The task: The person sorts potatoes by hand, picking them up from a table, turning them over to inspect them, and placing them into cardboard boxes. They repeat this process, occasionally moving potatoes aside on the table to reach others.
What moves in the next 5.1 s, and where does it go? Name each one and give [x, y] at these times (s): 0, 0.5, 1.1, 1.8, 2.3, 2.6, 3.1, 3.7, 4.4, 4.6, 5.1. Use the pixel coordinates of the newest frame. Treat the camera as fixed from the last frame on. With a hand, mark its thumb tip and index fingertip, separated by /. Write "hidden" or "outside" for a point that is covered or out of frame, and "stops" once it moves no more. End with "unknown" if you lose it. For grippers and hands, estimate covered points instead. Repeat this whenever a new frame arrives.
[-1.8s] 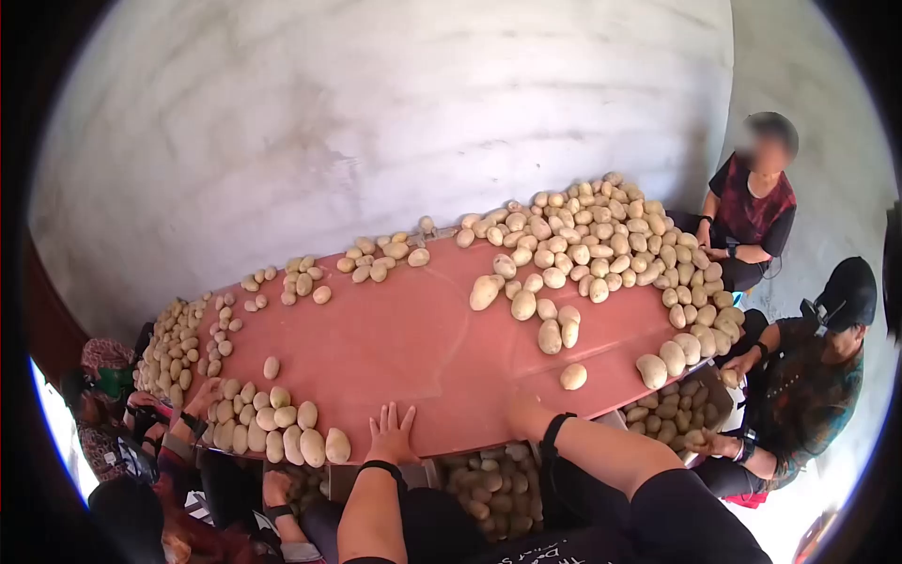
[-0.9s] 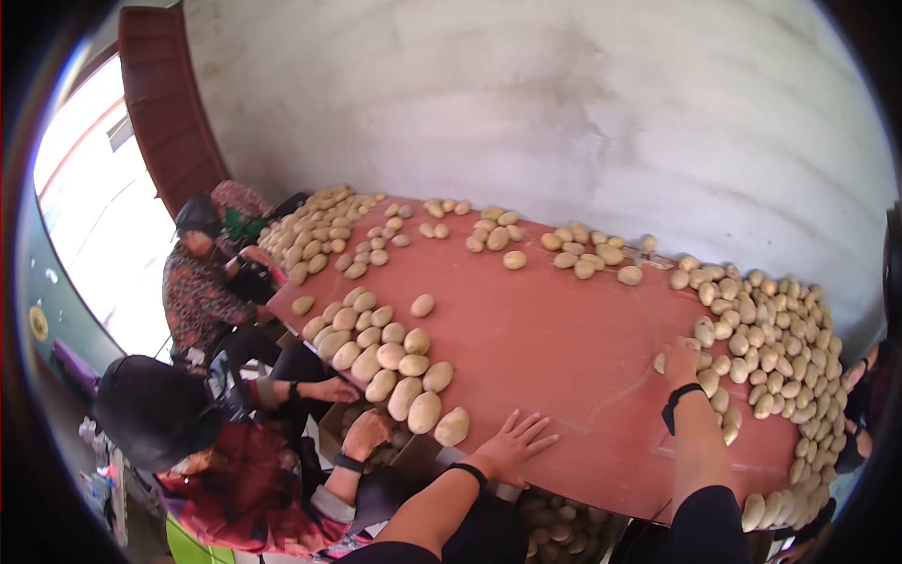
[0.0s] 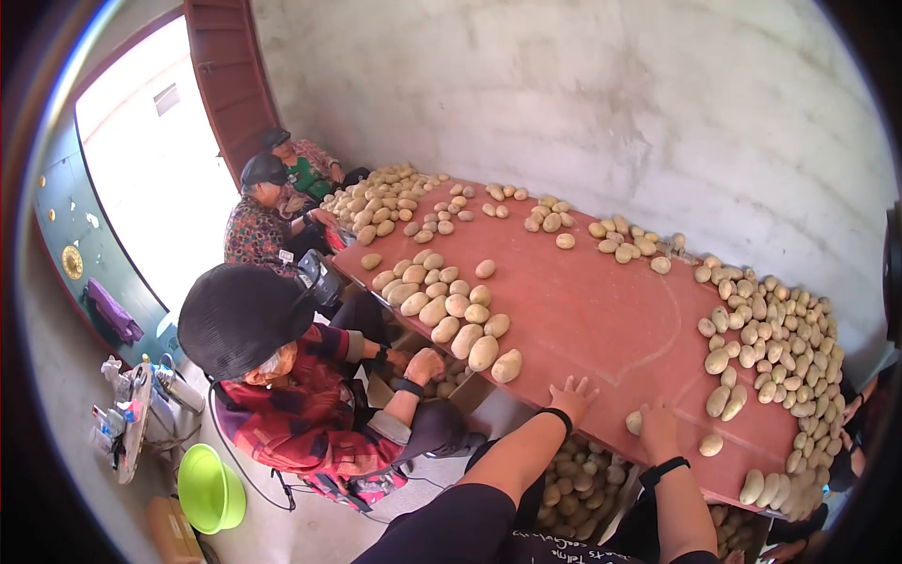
large pale irregular potato: [637, 422] [627, 445] [608, 469] [602, 486] [625, 471] [616, 489] [641, 457] [679, 449] stops
left hand: [565, 433]/[597, 388] [581, 494]/[605, 461] [585, 504]/[611, 430] [597, 506]/[610, 454] [572, 464]/[578, 445] [551, 453]/[562, 442] [494, 435]/[522, 434] [485, 434]/[525, 425] [486, 435]/[529, 434] stops
right hand: [646, 417]/[646, 414] [632, 445]/[636, 436] [633, 475]/[610, 452] [642, 494]/[591, 485] [634, 474]/[626, 466] [623, 489]/[614, 482] [642, 457]/[640, 455] [660, 459]/[686, 442] [571, 484]/[576, 473] [569, 482]/[575, 460] [562, 481]/[571, 460]

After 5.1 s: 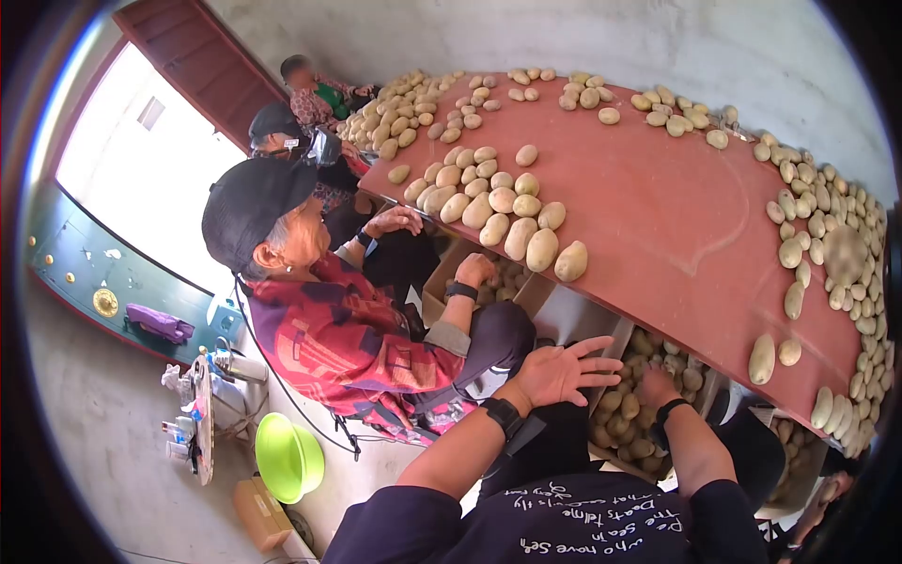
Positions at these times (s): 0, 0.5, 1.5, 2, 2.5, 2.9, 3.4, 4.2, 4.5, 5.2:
medium oval tan potato: hidden hidden [607, 281] [596, 273] stops
small brownish potato: hidden hidden hidden hidden hidden hidden hidden [634, 387] [646, 350] [616, 273]
right hand: [638, 389]/[645, 364] [650, 385]/[652, 367] [611, 289]/[622, 263] [594, 283]/[609, 257] [616, 337]/[612, 331] [645, 409]/[636, 402] [631, 397]/[625, 383] [633, 396]/[636, 387] [659, 342]/[650, 337] [610, 284]/[628, 271]

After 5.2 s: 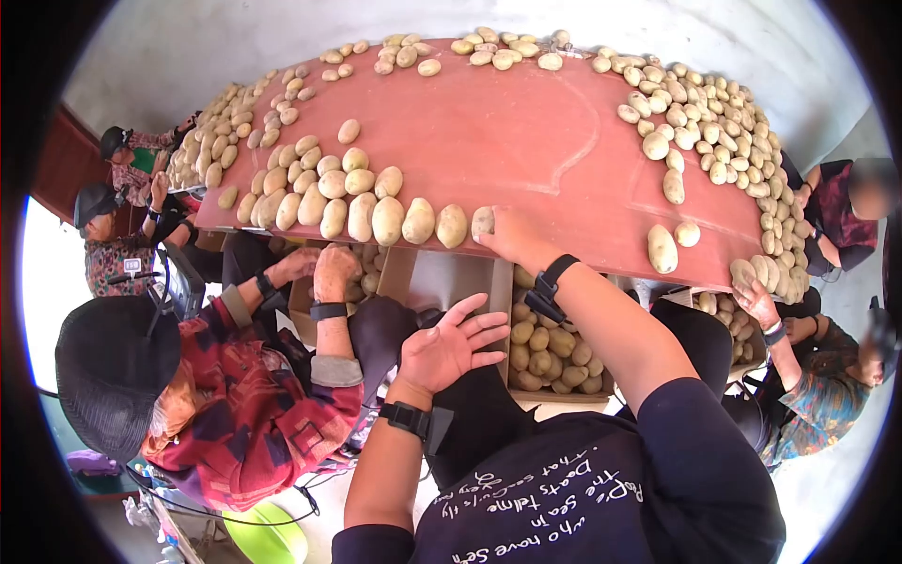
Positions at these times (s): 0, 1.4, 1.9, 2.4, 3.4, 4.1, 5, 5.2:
large pale irregular potato: [662, 248] [574, 235] [518, 235] stops
long blemished tan potato: hidden hidden hidden hidden [564, 332] [552, 239] stops
right hand: [480, 237]/[494, 216] [563, 251]/[578, 210] [516, 256]/[518, 215] [532, 254]/[538, 220] [571, 334]/[579, 328] [551, 259]/[568, 225] [570, 362]/[569, 361] [573, 367]/[569, 362]

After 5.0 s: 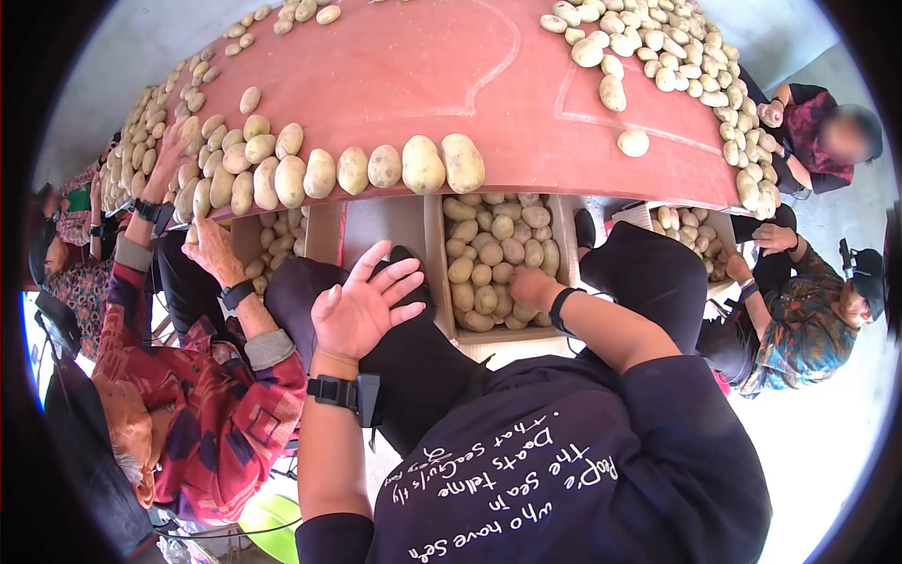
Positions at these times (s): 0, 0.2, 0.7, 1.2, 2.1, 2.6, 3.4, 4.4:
right hand: [519, 294]/[519, 293] [524, 299]/[519, 293] [515, 293]/[513, 286] [533, 281]/[537, 279] [501, 181]/[515, 160] [494, 180]/[505, 134] [474, 308]/[469, 306] [499, 306]/[492, 298]

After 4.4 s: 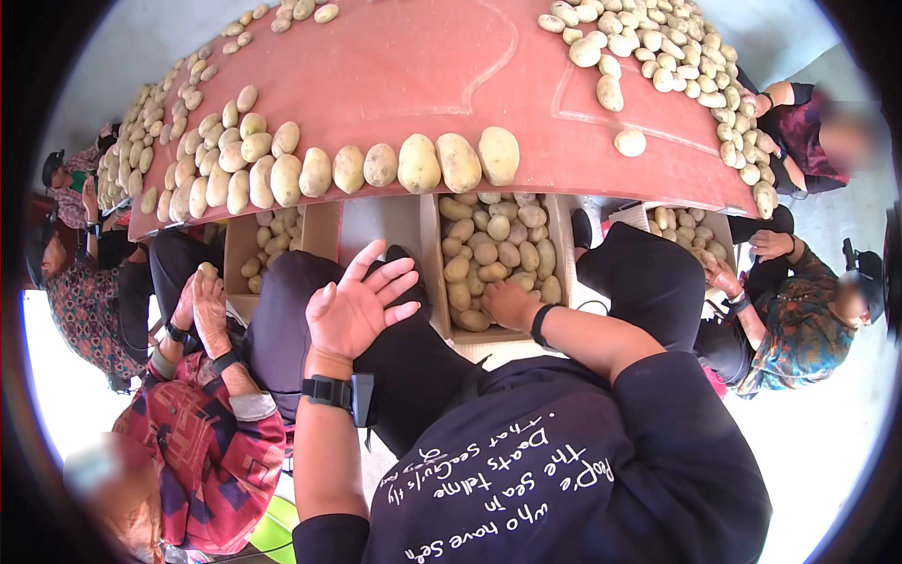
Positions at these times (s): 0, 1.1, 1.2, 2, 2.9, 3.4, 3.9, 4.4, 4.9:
tapered pale yellow potato: hidden [481, 290] [484, 284] [536, 164] stops
right hand: [496, 308]/[489, 299] [489, 303]/[479, 290] [495, 289]/[486, 278] [541, 190]/[548, 162] [471, 313]/[464, 307] [470, 312]/[467, 303] [493, 260]/[487, 254] [481, 246]/[473, 240] [482, 242]/[476, 237]

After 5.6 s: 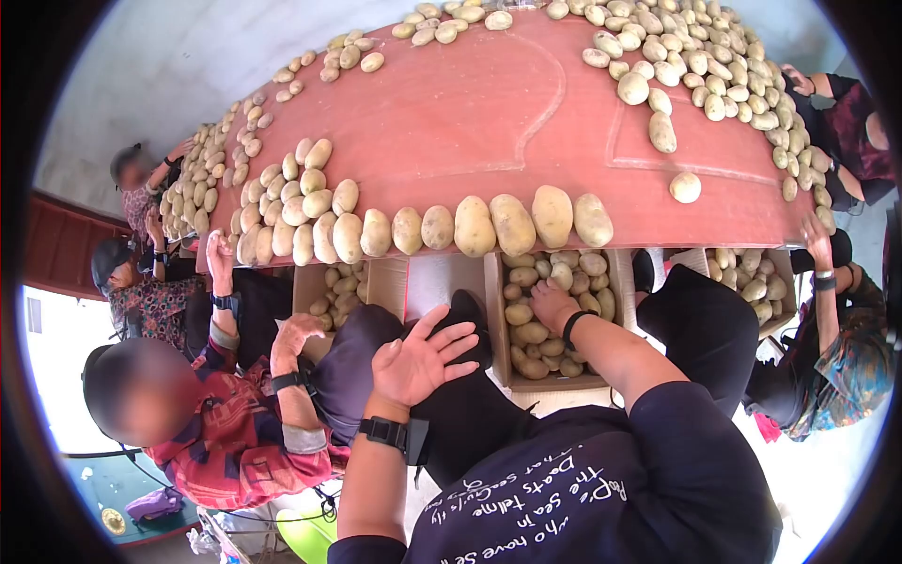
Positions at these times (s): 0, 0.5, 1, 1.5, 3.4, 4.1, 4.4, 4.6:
long dusty speckled potato: hidden [564, 288] [637, 195] [623, 217] stops
right hand: [541, 309]/[536, 303] [584, 293]/[584, 284] [638, 222]/[657, 212] [624, 246]/[646, 220] [529, 348]/[525, 329] [535, 318]/[521, 312] [526, 323]/[521, 321] [525, 327]/[522, 325]

